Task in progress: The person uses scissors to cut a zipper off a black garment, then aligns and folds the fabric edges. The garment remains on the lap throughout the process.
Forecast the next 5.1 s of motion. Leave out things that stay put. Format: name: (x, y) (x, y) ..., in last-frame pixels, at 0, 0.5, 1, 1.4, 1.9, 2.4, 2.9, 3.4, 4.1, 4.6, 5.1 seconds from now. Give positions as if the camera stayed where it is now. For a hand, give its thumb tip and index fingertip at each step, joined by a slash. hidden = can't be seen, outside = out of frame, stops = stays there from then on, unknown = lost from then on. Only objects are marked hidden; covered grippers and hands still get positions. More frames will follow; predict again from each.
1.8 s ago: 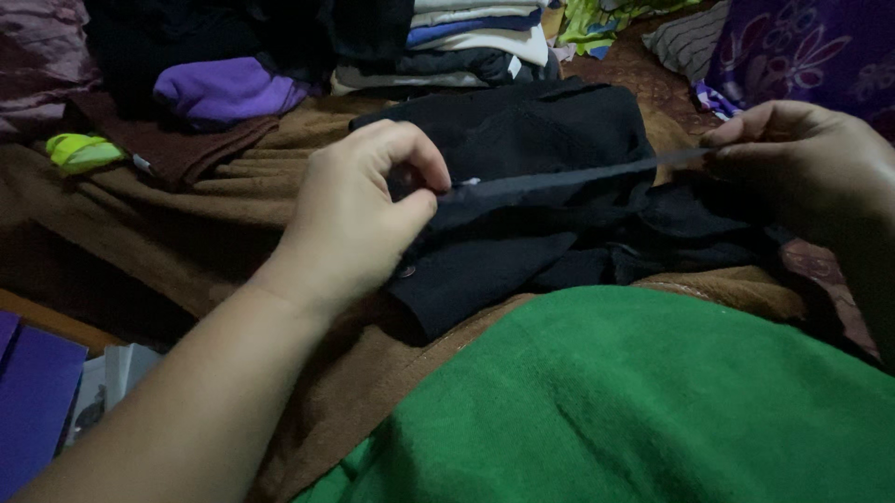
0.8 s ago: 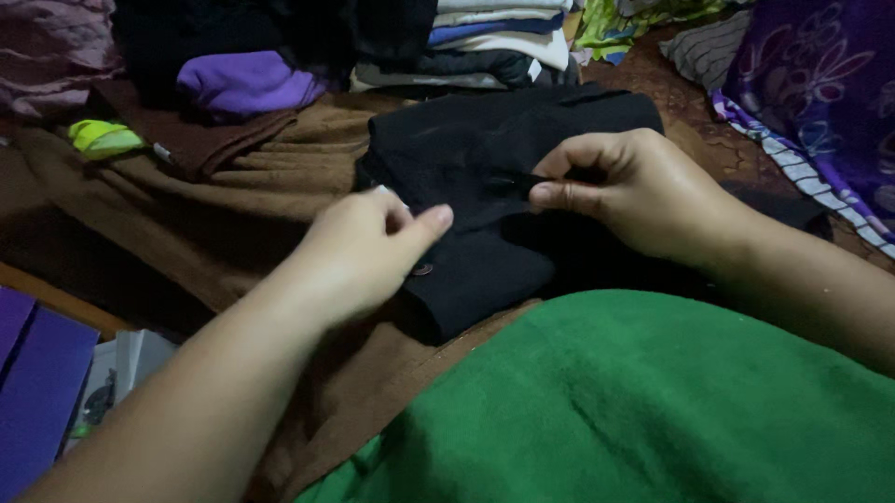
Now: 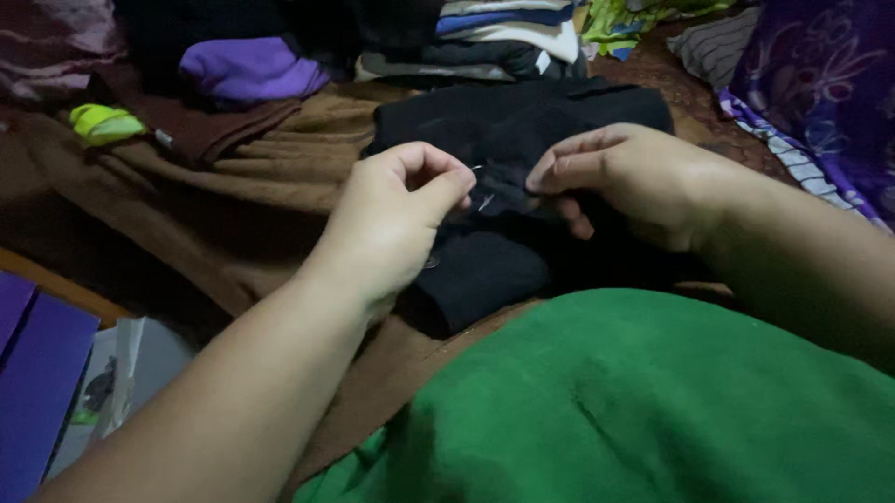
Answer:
black zipper: (506, 193) (471, 201) (450, 198) (432, 205) (440, 213) (443, 216) (445, 204) (412, 216) (424, 212) (411, 215) (379, 198)
black-handled scissors: hidden hidden (416, 104) (481, 38) (501, 208) (454, 194) (453, 165) (493, 131) (505, 153) (474, 108) (327, 105)
left hand: (472, 175)/(473, 185) (432, 166)/(435, 172) (395, 167)/(404, 177) (380, 177)/(391, 194) (385, 172)/(385, 185) (392, 170)/(396, 186) (382, 173)/(394, 188) (278, 251)/(258, 266) (222, 302)/(190, 292) (380, 266)/(363, 234) (358, 223)/(350, 222)
right hand: (535, 178)/(529, 199) (462, 73)/(454, 64) (458, 103)/(436, 93) (504, 59)/(507, 41) (573, 198)/(542, 249) (510, 189)/(490, 239) (496, 176)/(467, 207) (535, 138)/(517, 169) (509, 181)/(494, 185) (491, 143)/(483, 133) (345, 91)/(349, 84)

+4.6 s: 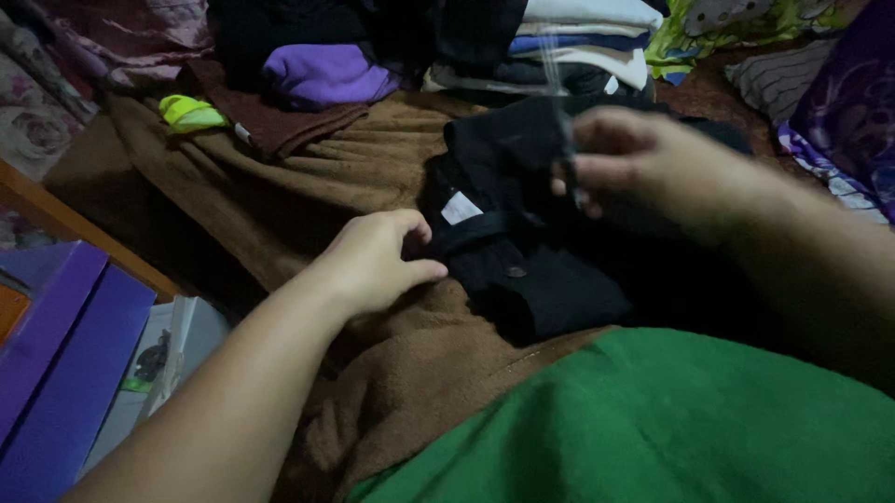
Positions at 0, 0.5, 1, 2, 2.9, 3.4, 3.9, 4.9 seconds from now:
black garment: (573, 217) (573, 217) (573, 217) (573, 217) (625, 235) (628, 240) (632, 238) (641, 238)
black zipper: (482, 228) (459, 208) (559, 175) (584, 199) (588, 183) (602, 218) (615, 247) (613, 249)
black-handled scissors: (565, 129) (420, 112) (463, 130) stops
left hand: (445, 274)/(430, 240) (436, 230)/(425, 227) (510, 181)/(503, 187) (513, 199)/(502, 233) (543, 264)/(547, 235) (569, 286)/(593, 254) (583, 296)/(587, 263) (594, 306)/(608, 271)
right hand: (576, 165)/(564, 153) (437, 99)/(438, 92) (632, 181)/(627, 193) (625, 195)/(613, 208) (620, 195)/(604, 199) (641, 223)/(622, 228) (650, 242)/(631, 246) (646, 245)/(630, 255)

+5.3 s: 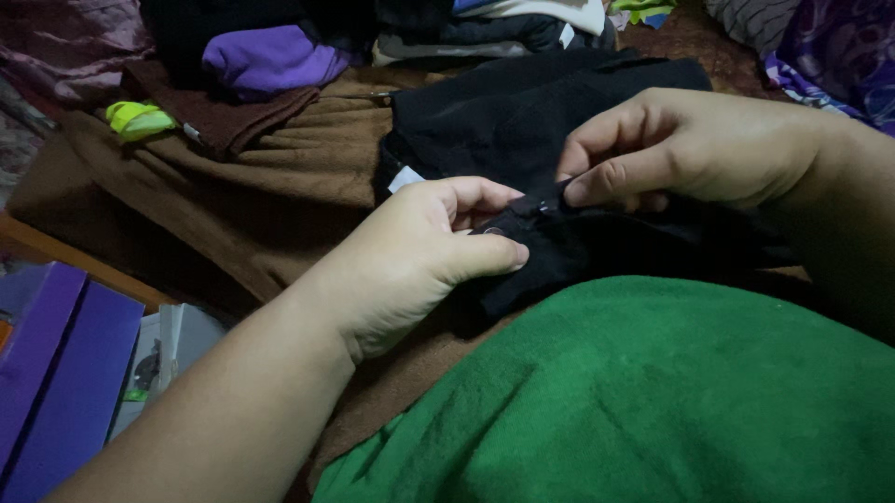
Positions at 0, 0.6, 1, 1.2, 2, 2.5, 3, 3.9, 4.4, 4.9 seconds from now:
black garment: (545, 179) (538, 178) (539, 178) (539, 177) (537, 175) (538, 170) (530, 169) (534, 163) (541, 166) (544, 167)
black zipper: (548, 203) (540, 204) (536, 204) (533, 203) (544, 199) (542, 196) (533, 207) (535, 208) (538, 206) (552, 181)
left hand: (524, 257)/(542, 220) (529, 253)/(541, 218) (526, 247)/(539, 218) (524, 245)/(535, 217) (522, 244)/(533, 221) (532, 233)/(539, 232) (529, 243)/(534, 250) (533, 238)/(535, 218) (514, 220)/(515, 211) (522, 236)/(515, 191)
right hand: (585, 195)/(574, 206) (572, 202)/(566, 216) (568, 201)/(558, 221) (564, 202)/(557, 223) (559, 227)/(557, 245) (558, 213)/(557, 232) (557, 204)/(542, 221) (559, 209)/(556, 222) (584, 249)/(562, 185) (585, 203)/(569, 202)

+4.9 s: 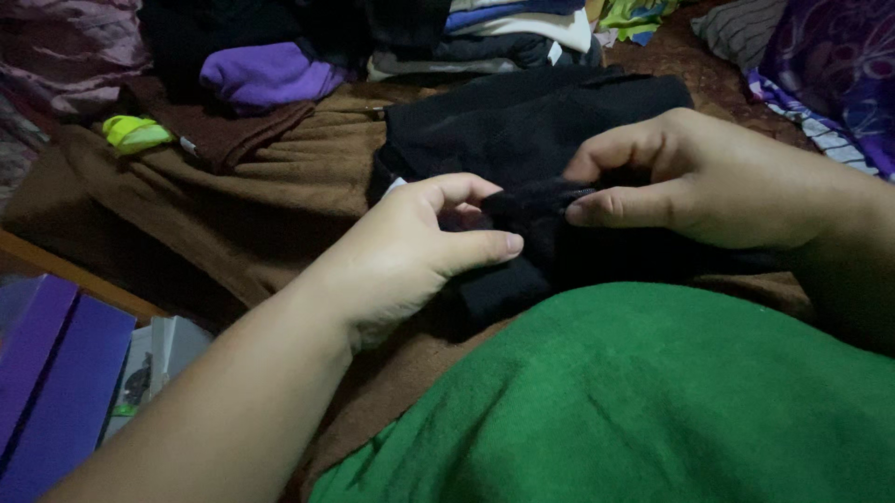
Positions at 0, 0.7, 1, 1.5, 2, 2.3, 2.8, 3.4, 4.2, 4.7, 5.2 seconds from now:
black garment: (538, 182) (540, 190) (541, 187) (548, 194) (540, 195) (541, 203) (541, 203) (541, 203) (536, 199) (532, 183) (529, 182)
black zipper: (545, 196) (544, 216) (548, 197) (680, 76) (526, 154) (507, 163) (519, 144) (560, 144) (524, 184) (577, 134) (538, 208)
left hand: (517, 247)/(510, 205) (515, 260)/(512, 249) (508, 261)/(510, 222) (498, 258)/(499, 215) (478, 226)/(504, 213) (488, 153)/(526, 181) (488, 169)/(511, 199) (489, 180)/(494, 203) (523, 265)/(523, 244) (527, 287)/(552, 269) (533, 280)/(505, 191)
right hand: (578, 217)/(562, 216) (574, 231)/(576, 238) (580, 204)/(572, 215) (717, 42)/(688, 50) (569, 147)/(541, 151) (552, 153)/(530, 159) (554, 125)/(530, 185) (674, 37)/(666, 23) (559, 174)/(542, 182) (614, 120)/(598, 132) (571, 205)/(556, 208)

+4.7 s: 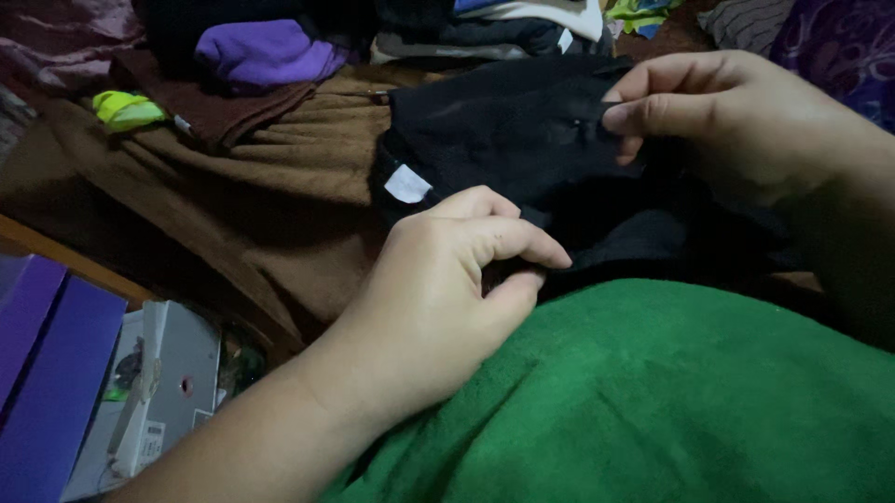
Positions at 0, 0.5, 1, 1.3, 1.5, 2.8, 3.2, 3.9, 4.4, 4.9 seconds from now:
black garment: (545, 175) (542, 174) (537, 175) (537, 175) (537, 175) (545, 180) (543, 178) (529, 182) stops
black zipper: (587, 126) (545, 201) (548, 216) (548, 213) (548, 220) (573, 169) (549, 174) (493, 163) (520, 209) (523, 217)
left hand: (534, 283)/(560, 265) (540, 275)/(513, 182) (539, 278)/(512, 193) (538, 272)/(513, 196) (541, 269)/(519, 202) (449, 239)/(451, 227) (408, 212)/(404, 194) (388, 190)/(377, 170) (408, 248)/(404, 227) (412, 264)/(413, 248)
right hand: (627, 112)/(609, 124) (580, 199)/(564, 202) (569, 223)/(559, 224) (566, 220)/(556, 221) (567, 230)/(557, 229) (709, 123)/(703, 119) (701, 154)/(689, 157) (593, 194)/(591, 166) (648, 200)/(636, 191) (650, 205)/(637, 193)

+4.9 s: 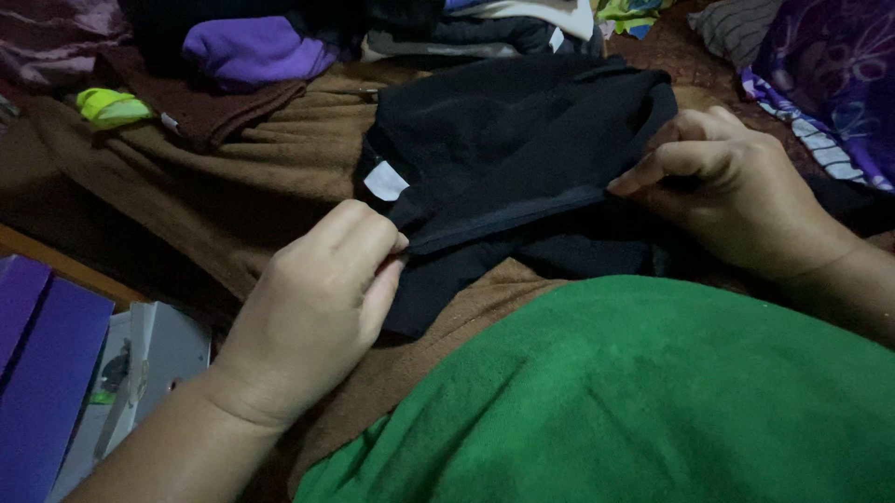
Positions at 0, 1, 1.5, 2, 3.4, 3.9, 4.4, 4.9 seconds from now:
black zipper: (510, 217) (516, 216) (517, 216) (517, 215) (535, 204) stops
right hand: (636, 204)/(623, 193) (636, 192)/(641, 187) (639, 191)/(645, 188) (642, 192)/(647, 188) (686, 170)/(687, 139) (682, 168)/(679, 144) (680, 171)/(680, 147) (673, 186)/(660, 159)

